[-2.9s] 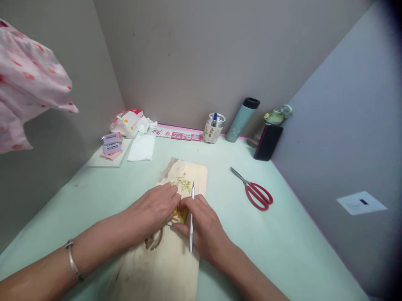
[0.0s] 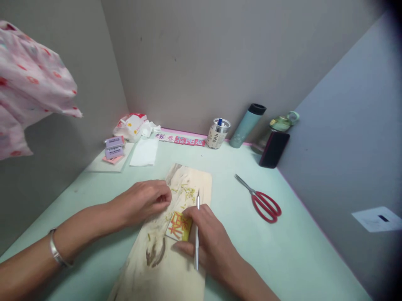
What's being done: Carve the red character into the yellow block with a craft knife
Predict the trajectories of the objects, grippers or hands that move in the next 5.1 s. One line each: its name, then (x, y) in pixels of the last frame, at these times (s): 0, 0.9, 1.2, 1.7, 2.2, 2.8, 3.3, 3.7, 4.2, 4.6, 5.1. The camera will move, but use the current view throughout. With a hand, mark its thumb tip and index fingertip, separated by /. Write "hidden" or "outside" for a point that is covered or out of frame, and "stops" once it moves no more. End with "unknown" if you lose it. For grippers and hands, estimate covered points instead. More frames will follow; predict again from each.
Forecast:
yellow carving block with red character: (179, 227) (188, 215) (181, 222) (179, 226) stops
silver craft knife: (197, 229) (210, 220) (200, 226) (215, 216) (219, 217) (217, 215) (216, 215) (215, 215) (216, 215) (213, 217) (210, 226)
left hand: (165, 199)/(165, 205) (152, 241)/(167, 188) (170, 198)/(172, 182) (168, 238)/(180, 201) (159, 203)/(165, 190) (154, 198)/(160, 197) (154, 201)/(160, 190) (150, 201)/(161, 191) (155, 203)/(169, 191) (165, 233)/(176, 202) (170, 233)/(178, 203)
right hand: (179, 242)/(184, 225) (190, 226)/(194, 212) (178, 233)/(188, 222) (213, 203)/(192, 209) (198, 204)/(196, 210) (200, 202)/(197, 207) (200, 205)/(197, 209) (200, 205)/(197, 210) (200, 205)/(196, 208) (193, 212)/(195, 214) (189, 219)/(196, 225)

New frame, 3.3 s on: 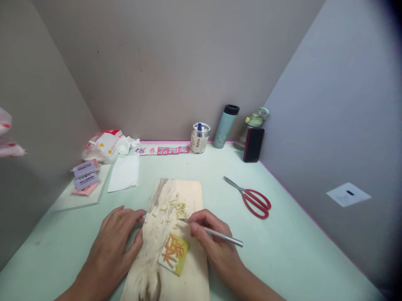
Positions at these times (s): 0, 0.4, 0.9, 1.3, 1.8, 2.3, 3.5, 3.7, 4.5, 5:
silver craft knife: (210, 232) (209, 232) (209, 233) (207, 235) (206, 245) (205, 251) stops
left hand: (140, 231)/(146, 217) (136, 233)/(148, 218) (142, 233)/(156, 215) (159, 264)/(167, 225) (166, 263)/(168, 225) stops
right hand: (191, 225)/(189, 230) (191, 225)/(189, 231) (191, 225)/(188, 229) (185, 235)/(187, 237) (183, 243)/(191, 249) (182, 248)/(189, 254) (182, 248)/(191, 255) (183, 246)/(191, 253) stops

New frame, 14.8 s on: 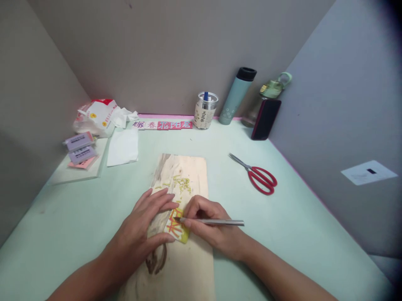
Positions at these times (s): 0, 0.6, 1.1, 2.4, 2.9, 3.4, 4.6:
yellow carving block with red character: (177, 225) (178, 225) (178, 225) (179, 225) (178, 226) (178, 226) (169, 216)
silver craft knife: (209, 222) (211, 219) (210, 219) (213, 214) (211, 217) (212, 215) (216, 212)
left hand: (172, 231)/(173, 200) (172, 230)/(173, 200) (170, 230)/(173, 200) (171, 231)/(173, 200) (171, 231)/(173, 201) (170, 229)/(174, 200) (164, 226)/(169, 196)
right hand: (184, 222)/(194, 225) (187, 217)/(196, 221) (186, 219)/(197, 222) (189, 212)/(197, 216) (188, 216)/(198, 220) (187, 217)/(198, 218) (188, 209)/(193, 209)

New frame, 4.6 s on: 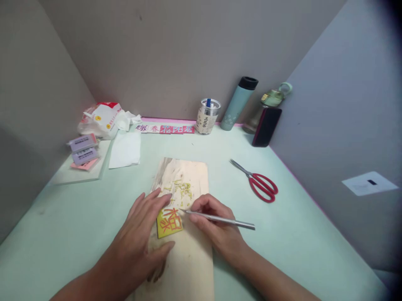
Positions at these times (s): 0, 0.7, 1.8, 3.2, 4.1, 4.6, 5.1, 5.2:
yellow carving block with red character: (170, 222) (169, 222) (170, 222) (172, 229) stops
silver craft knife: (217, 219) (214, 251) (212, 256) (211, 259) (210, 257) (216, 245) (213, 248) (213, 249)
left hand: (163, 232)/(170, 201) (165, 226)/(170, 201) (166, 225)/(171, 202) (177, 240)/(173, 215) (178, 238)/(174, 216) (178, 241)/(174, 214) stops
right hand: (189, 215)/(194, 215) (188, 227)/(189, 238) (188, 228)/(187, 243) (185, 230)/(189, 245) (185, 231)/(190, 246) (189, 225)/(196, 237) (187, 227)/(192, 238) (188, 228)/(191, 239)

